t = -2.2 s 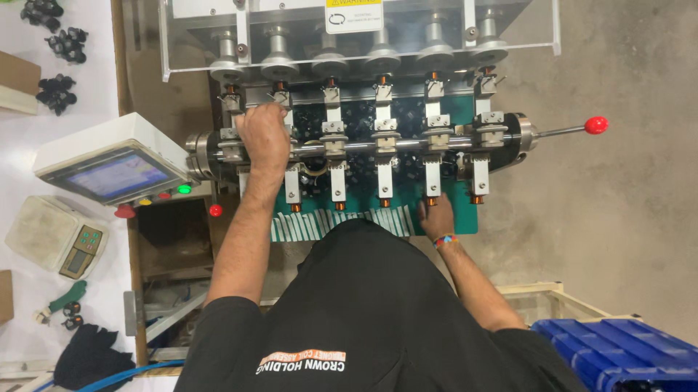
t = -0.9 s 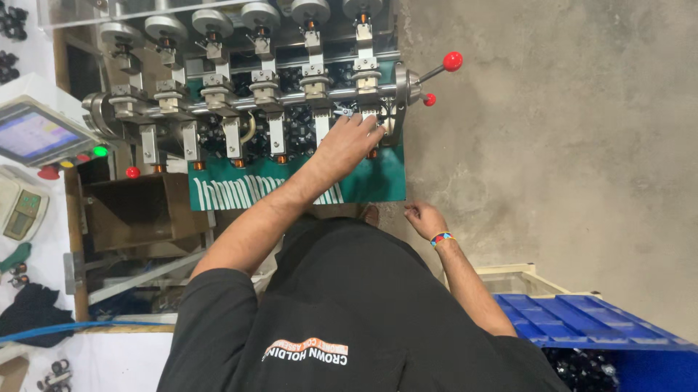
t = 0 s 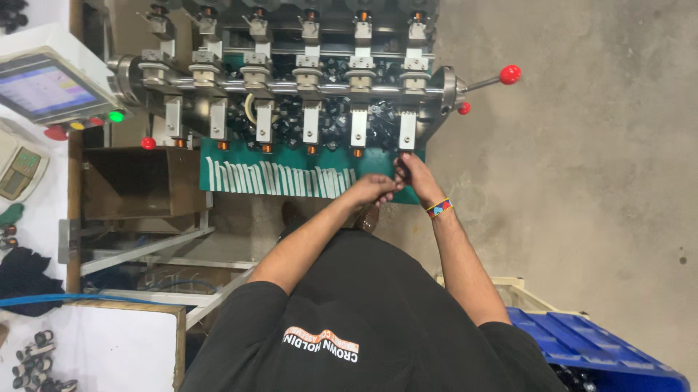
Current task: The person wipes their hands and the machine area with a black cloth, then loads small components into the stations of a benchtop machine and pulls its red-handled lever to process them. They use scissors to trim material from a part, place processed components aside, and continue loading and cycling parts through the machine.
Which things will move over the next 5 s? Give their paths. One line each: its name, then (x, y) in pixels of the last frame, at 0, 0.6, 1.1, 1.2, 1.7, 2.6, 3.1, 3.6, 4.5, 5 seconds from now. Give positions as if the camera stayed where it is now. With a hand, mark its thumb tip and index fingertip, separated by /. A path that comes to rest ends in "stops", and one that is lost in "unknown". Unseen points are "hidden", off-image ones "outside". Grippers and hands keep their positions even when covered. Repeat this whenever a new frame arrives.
black bobbin with copper winding: (402, 159) (301, 197) (283, 175) (281, 179) (298, 190) (295, 176) (270, 197) (290, 218) (388, 171) (388, 171)
white tape strip: (353, 176) (353, 176) (353, 176) (353, 176) (353, 176) (306, 190) (281, 198) (296, 219) (387, 171) (387, 171)
left hand: (404, 184)/(402, 186) (303, 206)/(313, 191) (284, 186)/(289, 173) (289, 189)/(291, 173) (302, 202)/(293, 172) (292, 188)/(290, 169) (263, 201)/(281, 192) (277, 218)/(298, 201) (335, 162)/(333, 163) (350, 181)/(352, 176)
right hand: (407, 154)/(397, 159) (322, 188)/(318, 211) (283, 215)/(282, 223) (313, 206)/(315, 205) (343, 177)/(344, 175) (303, 206)/(306, 210) (277, 193)/(280, 187) (281, 228)/(286, 211) (369, 190)/(372, 180) (364, 160)/(356, 173)

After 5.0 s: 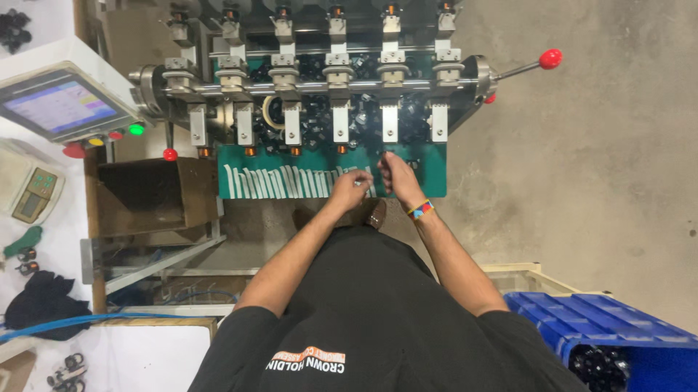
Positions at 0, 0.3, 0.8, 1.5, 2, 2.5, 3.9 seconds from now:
black bobbin with copper winding: (385, 160) (337, 198) (308, 175) (330, 188) (346, 183) (310, 177) (380, 191)
white tape strip: (371, 182) (371, 182) (371, 182) (371, 182) (359, 199) (320, 189) (377, 194)
left hand: (376, 178)/(377, 173) (339, 207)/(346, 187) (313, 185)/(314, 171) (335, 201)/(323, 170) (346, 196)/(345, 167) (314, 191)/(312, 172) (358, 203)/(362, 207)
right hand: (389, 156)/(380, 170) (353, 187)/(356, 211) (312, 209)/(305, 221) (364, 167)/(363, 162) (350, 183)/(349, 169) (326, 206)/(325, 208) (378, 198)/(379, 190)

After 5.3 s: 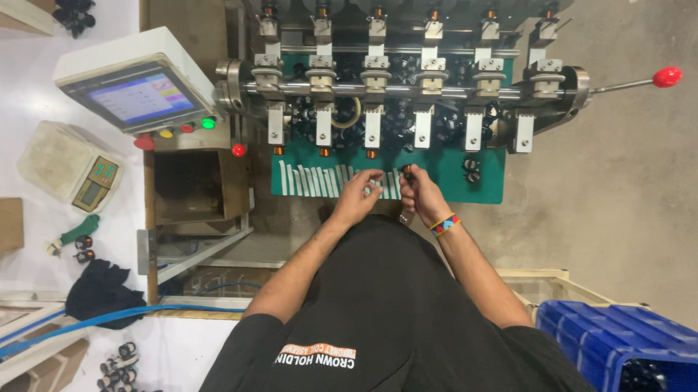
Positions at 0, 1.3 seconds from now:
black bobbin with copper winding: (408, 173) (393, 195)
left hand: (387, 191)/(388, 176) (387, 205)/(378, 187)
right hand: (411, 167)/(403, 185) (414, 172)/(415, 164)

